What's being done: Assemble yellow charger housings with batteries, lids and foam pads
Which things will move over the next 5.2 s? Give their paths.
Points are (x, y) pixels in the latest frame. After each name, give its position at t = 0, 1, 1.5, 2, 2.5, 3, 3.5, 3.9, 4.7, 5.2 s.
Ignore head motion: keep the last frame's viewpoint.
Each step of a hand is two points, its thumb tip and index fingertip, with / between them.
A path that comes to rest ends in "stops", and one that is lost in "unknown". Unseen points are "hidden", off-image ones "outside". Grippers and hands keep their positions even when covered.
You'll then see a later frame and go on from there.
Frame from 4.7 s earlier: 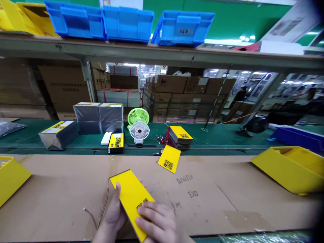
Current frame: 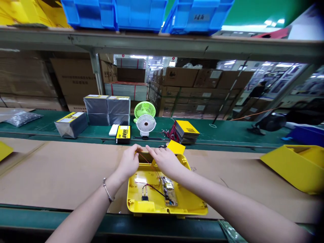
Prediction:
yellow QR-code panel with black back and wire: (146, 157) (163, 159) (150, 159) (158, 147) (154, 158) (154, 162) (155, 161) (154, 160) (154, 161) (151, 161)
yellow plastic charger housing: (163, 188) (163, 188) (166, 188) (163, 173) (157, 169) (156, 171) (156, 169) (156, 169) (156, 172) (148, 173)
yellow and black adhesive faceplate with window: (124, 132) (124, 132) (124, 132) (124, 132) (124, 132) (124, 132) (124, 132) (125, 130) (122, 116) (143, 191)
white 3M backing paper: hidden hidden hidden hidden hidden hidden hidden hidden (123, 116) (143, 191)
left hand: (138, 153)/(144, 151) (138, 154)/(138, 155) (133, 156)/(137, 154) (130, 155)/(137, 155) (139, 157)/(137, 143) (140, 149)/(138, 146) (140, 146)/(138, 148) (131, 136)/(128, 133) (111, 121)/(112, 117) (149, 160)/(147, 140)
right hand: (157, 156)/(147, 145) (140, 161)/(141, 163) (160, 161)/(156, 161) (183, 158)/(177, 157) (171, 159)/(170, 149) (167, 152)/(164, 146) (163, 149)/(163, 149) (165, 146)/(163, 150) (167, 145)/(164, 148) (172, 154)/(167, 151)

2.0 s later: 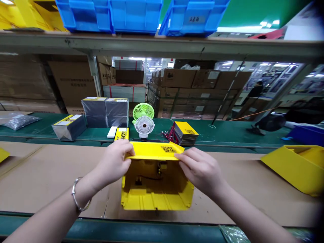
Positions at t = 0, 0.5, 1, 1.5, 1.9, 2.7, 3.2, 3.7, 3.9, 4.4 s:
yellow QR-code panel with black back and wire: (153, 151) (150, 162) (151, 165) (151, 164) (151, 163) (151, 164) (145, 166) stops
yellow plastic charger housing: (157, 179) (152, 174) (152, 175) (152, 173) (153, 172) (153, 176) (142, 179) stops
yellow and black adhesive faceplate with window: (122, 134) (122, 134) (122, 134) (122, 134) (123, 132) (119, 119) (136, 198) (155, 211) (156, 207) (154, 200)
white 3M backing paper: hidden hidden hidden hidden hidden (119, 118) (136, 198) (155, 211) (156, 207) (155, 198)
left hand: (126, 159)/(132, 159) (136, 160)/(134, 146) (137, 152)/(135, 149) (136, 149)/(134, 151) (129, 139)/(125, 136) (108, 124)/(108, 120) (143, 165)/(142, 144) (152, 191)/(171, 189) (148, 183)/(175, 196) (156, 184)/(170, 188)
right hand: (180, 161)/(174, 160) (168, 162)/(168, 152) (164, 155)/(162, 148) (161, 151)/(161, 151) (162, 148)/(161, 153) (164, 147)/(162, 151) (168, 157)/(163, 155) (168, 170)/(167, 168) (169, 171)/(165, 168) (165, 171)/(165, 167)

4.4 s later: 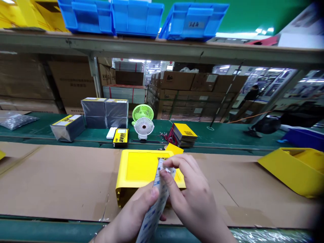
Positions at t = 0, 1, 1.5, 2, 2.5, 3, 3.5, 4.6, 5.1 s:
yellow and black adhesive faceplate with window: (156, 201) (145, 186) (118, 157) (137, 168) (162, 167) (152, 164) (155, 164) (152, 166) (150, 165)
left hand: (157, 185)/(171, 189) (133, 159)/(164, 169) (102, 135)/(128, 129) (117, 149)/(135, 138) (153, 189)/(151, 146) (148, 181)/(148, 156) (152, 184)/(152, 158) (154, 180)/(151, 153) (153, 180)/(150, 153)
right hand: (166, 172)/(166, 169) (183, 192)/(169, 187) unknown

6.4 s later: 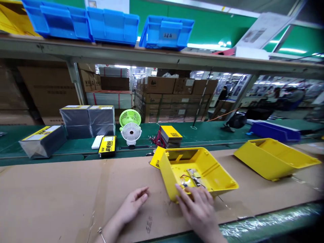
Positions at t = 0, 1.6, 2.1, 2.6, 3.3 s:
yellow plastic charger housing: (196, 174) (238, 161) stops
yellow QR-code panel with black back and wire: (157, 157) hidden (161, 157) (183, 129) (124, 200)
left hand: (147, 193)/(149, 186) (137, 187)/(137, 185) (136, 188)/(137, 186) (136, 190)/(137, 187) (123, 196)/(130, 185)

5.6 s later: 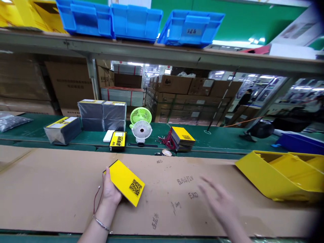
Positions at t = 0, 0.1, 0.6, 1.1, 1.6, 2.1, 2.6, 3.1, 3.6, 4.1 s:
yellow QR-code panel with black back and wire: (125, 182) (124, 181) (140, 177) (139, 178) (140, 180) (141, 179) stops

